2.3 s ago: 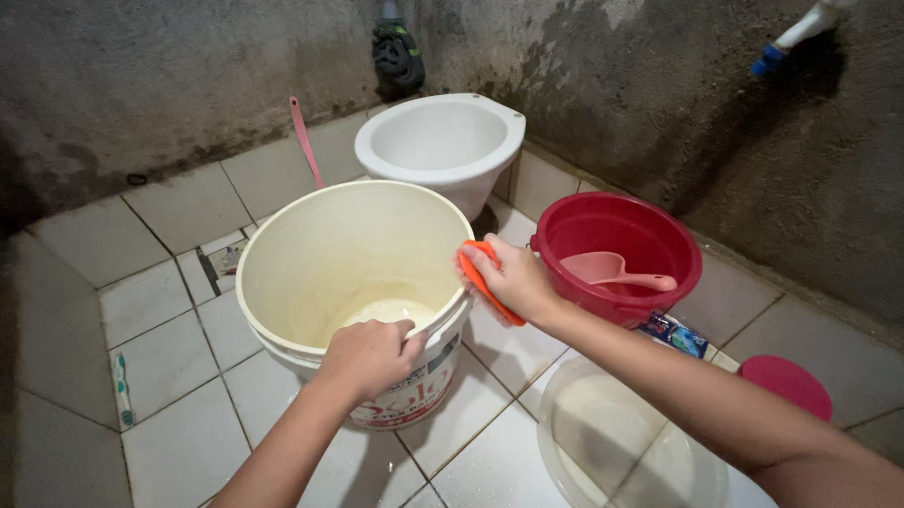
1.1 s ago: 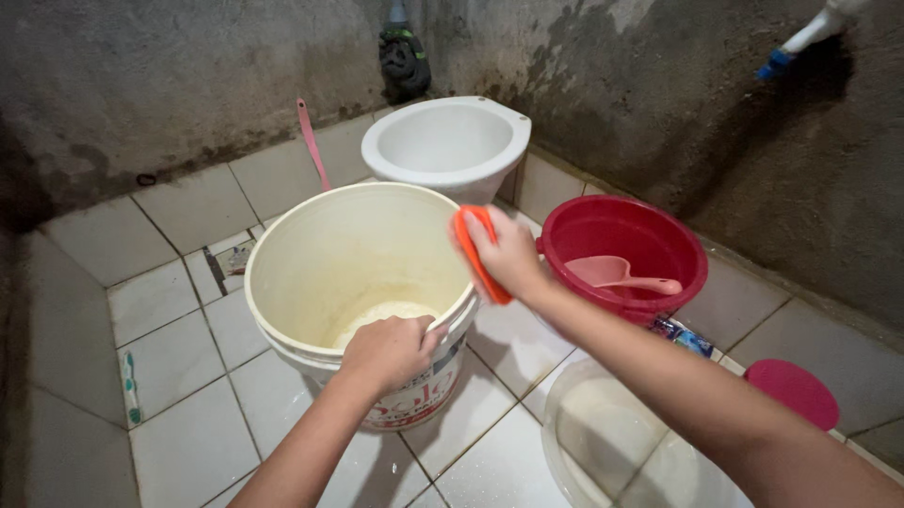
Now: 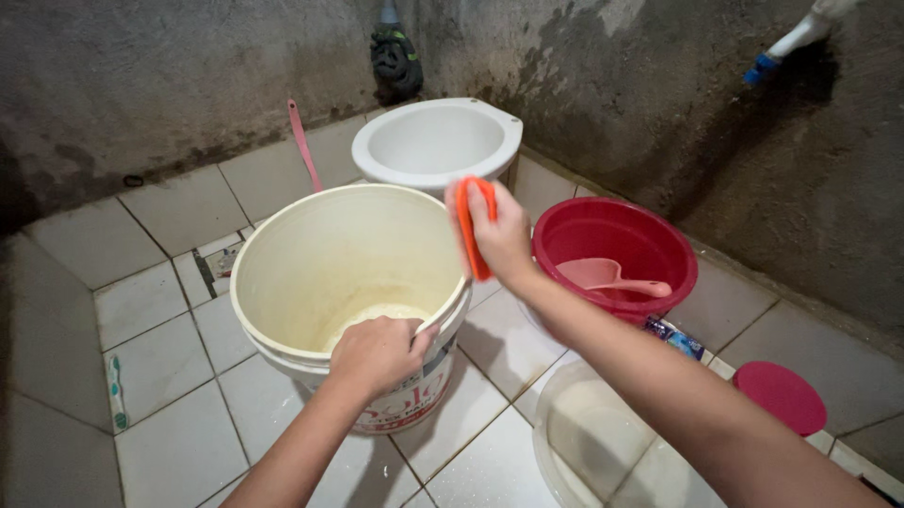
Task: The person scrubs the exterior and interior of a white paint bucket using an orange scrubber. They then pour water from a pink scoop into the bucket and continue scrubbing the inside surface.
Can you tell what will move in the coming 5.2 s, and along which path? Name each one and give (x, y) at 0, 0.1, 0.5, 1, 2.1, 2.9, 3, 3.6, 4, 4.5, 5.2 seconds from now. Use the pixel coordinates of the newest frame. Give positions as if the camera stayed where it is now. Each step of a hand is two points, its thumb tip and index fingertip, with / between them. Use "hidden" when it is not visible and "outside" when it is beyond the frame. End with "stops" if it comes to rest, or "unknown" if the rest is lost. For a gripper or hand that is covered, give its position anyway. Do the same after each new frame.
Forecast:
orange scrub brush: (473, 229) (471, 228) (485, 278) (475, 300) (476, 243) (457, 280) (457, 271) (447, 273) (474, 241) (469, 271) (480, 245)
left hand: (434, 328)/(410, 348) (434, 327)/(412, 346) (434, 328)/(412, 347) (435, 323)/(411, 348) (407, 370)/(381, 349) (363, 385)/(333, 355) (365, 383)/(335, 353) (416, 362)/(370, 361) (368, 371)/(319, 369) (392, 362)/(357, 358) (413, 358)/(371, 370)
right hand: (474, 192)/(475, 198) (471, 192)/(471, 198) (480, 250)/(481, 253) (464, 268)/(467, 271) (454, 232)/(470, 230) (417, 288)/(437, 299) (419, 275)/(443, 287) (420, 286)/(435, 294) (429, 230)/(453, 246) (408, 272)/(440, 271) (424, 239)/(449, 241)

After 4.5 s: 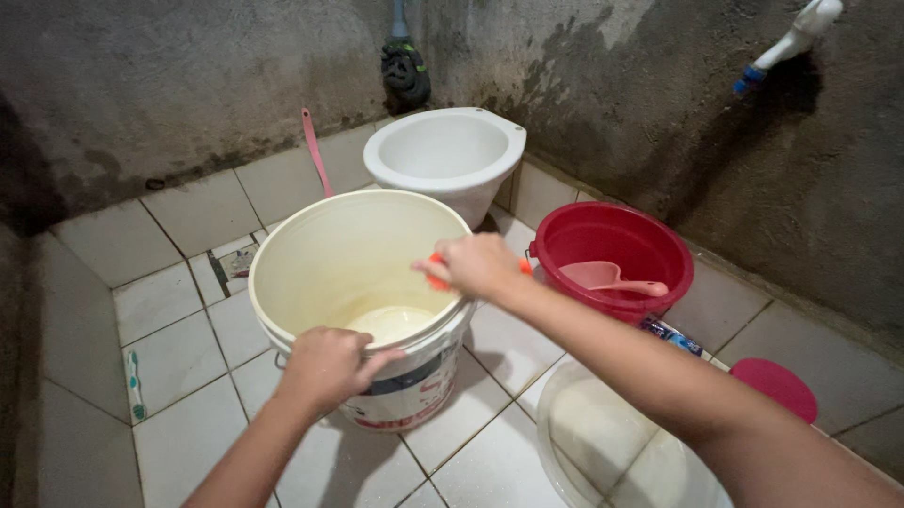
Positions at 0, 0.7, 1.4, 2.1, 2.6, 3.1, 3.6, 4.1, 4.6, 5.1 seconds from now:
orange scrub brush: (476, 271) (486, 247) (481, 257) (486, 260) (478, 248) (445, 293) (452, 286) (463, 276) (419, 323) (452, 298)
left hand: (402, 356)/(369, 353) (422, 352)/(382, 365) (423, 352)/(382, 366) (433, 343)/(393, 358) (439, 346)/(412, 346) (427, 344)/(391, 356) (442, 337)/(406, 354) (346, 370)/(315, 350) (348, 366)/(328, 353) (381, 363)/(354, 363)
right hand: (417, 271)/(448, 271) (433, 240)/(457, 243) (443, 245)/(458, 249) (456, 230)/(472, 238) (448, 233)/(462, 233) (423, 285)/(441, 282) (422, 282)/(445, 282) (436, 287)/(455, 275) (360, 350)/(399, 326) (395, 318)/(432, 316)

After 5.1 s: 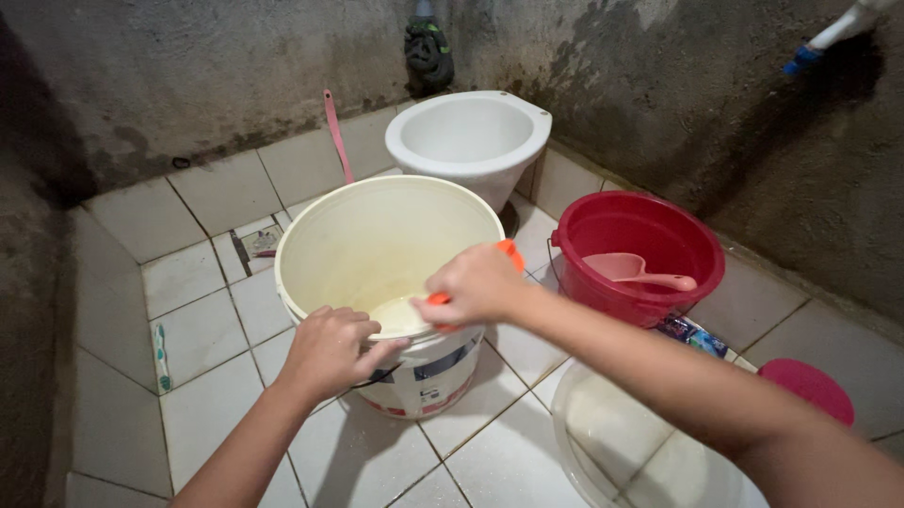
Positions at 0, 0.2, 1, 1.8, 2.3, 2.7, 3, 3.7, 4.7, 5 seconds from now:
orange scrub brush: (475, 284) (463, 294) (460, 295) (485, 276) (496, 271) (462, 299) (468, 287) (448, 304) (489, 272) (490, 278)
left hand: (401, 346)/(373, 345) (399, 347)/(374, 342) (405, 344)/(378, 344) (421, 341)/(385, 351) (375, 355)/(333, 346) (389, 351)/(347, 348) (415, 351)/(367, 358) (395, 351)/(362, 347) (377, 365)/(341, 345) (383, 358)/(354, 340)
right hand: (416, 301)/(454, 301) (408, 304)/(441, 310) (404, 301)/(418, 306) (442, 292)/(455, 298) (454, 283)/(477, 292) (394, 300)/(421, 311) (414, 296)/(434, 306) (376, 300)/(402, 312) (445, 289)/(462, 297) (440, 294)/(453, 302)

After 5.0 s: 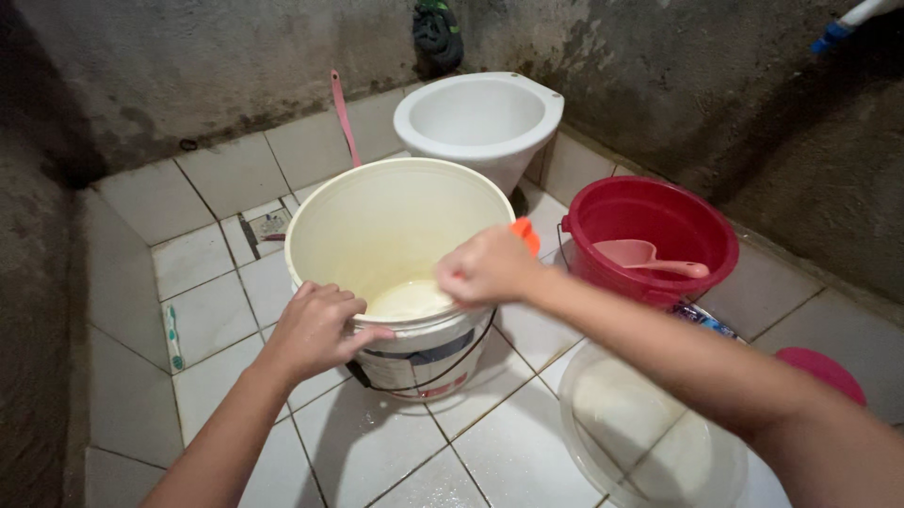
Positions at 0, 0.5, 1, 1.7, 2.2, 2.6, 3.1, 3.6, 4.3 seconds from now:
orange scrub brush: (497, 260) (474, 276) (475, 278) (509, 235) (470, 270) (501, 236) (503, 235) (460, 282) (505, 234)
left hand: (390, 339)/(360, 320) (415, 333)/(386, 328) (364, 331)/(336, 317) (385, 332)/(351, 328) (404, 328)/(367, 331) (441, 317)/(408, 330) (406, 341)/(374, 323) (385, 352)/(355, 316) (402, 343)/(368, 327)
right hand: (447, 275)/(460, 283) (408, 283)/(435, 289) (408, 285)/(426, 290) (480, 247)/(500, 258) (403, 281)/(426, 291) (462, 258)/(479, 264) (472, 249)/(487, 259) (377, 282)/(409, 292) (474, 241)/(492, 256)

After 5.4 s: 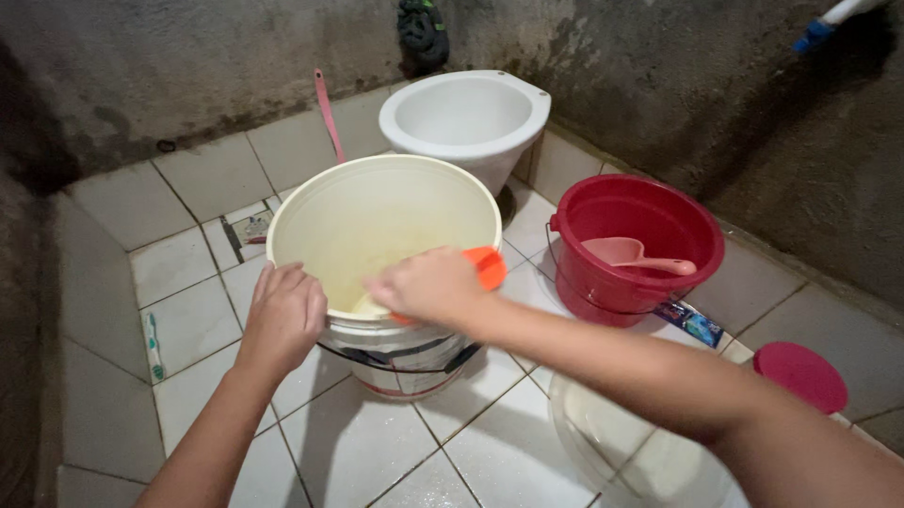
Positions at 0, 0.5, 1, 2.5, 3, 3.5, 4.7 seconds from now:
white paint bucket: (386, 272) (388, 273) (386, 274) (396, 271) (395, 272) (381, 259) (380, 249)
orange scrub brush: (452, 284) (499, 242) (441, 285) (450, 281) (407, 302) (463, 238) (491, 232)
left hand: (318, 289)/(318, 292) (354, 325)/(331, 308) (383, 329)/(361, 313) (320, 269)/(300, 238) (306, 282)/(285, 235) (351, 273)/(327, 239) (430, 270)/(423, 276)
right hand: (370, 287)/(397, 290) (473, 256)/(485, 263) (358, 295)/(400, 284) (422, 284)/(447, 270) (393, 310)/(399, 296) (450, 226)/(466, 222) (489, 191)/(488, 199)

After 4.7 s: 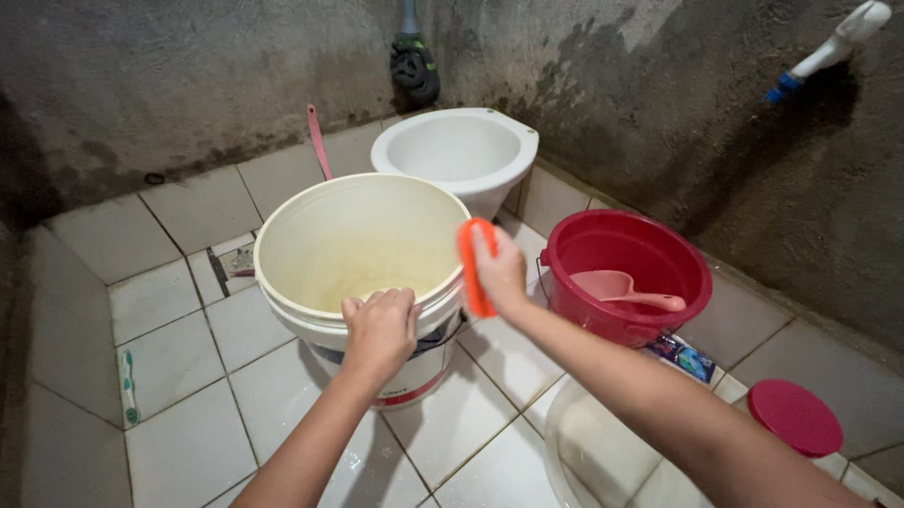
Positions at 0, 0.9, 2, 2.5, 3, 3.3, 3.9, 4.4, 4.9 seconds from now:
white paint bucket: (366, 286) (365, 285) (364, 286) (366, 285) (366, 289) (366, 288) (361, 296) (393, 320) (394, 314)
orange scrub brush: (477, 268) (448, 302) (472, 268) (478, 248) (471, 273) (469, 280) (444, 302) (383, 396) (386, 386)
left hand: (417, 308)/(409, 314) (418, 310)/(412, 312) (419, 309)/(413, 313) (422, 306)/(411, 314) (288, 297)/(259, 305) (293, 300)/(281, 286) (275, 267)/(262, 226) (321, 271)/(309, 229) (321, 269)/(309, 226)
right hand: (475, 229)/(473, 236) (441, 268)/(440, 274) (452, 239)/(459, 241) (454, 222)/(465, 224) (440, 246)/(453, 254) (439, 253)/(454, 256) (427, 295)/(419, 283) (411, 397)/(410, 384) (371, 397)/(375, 379)

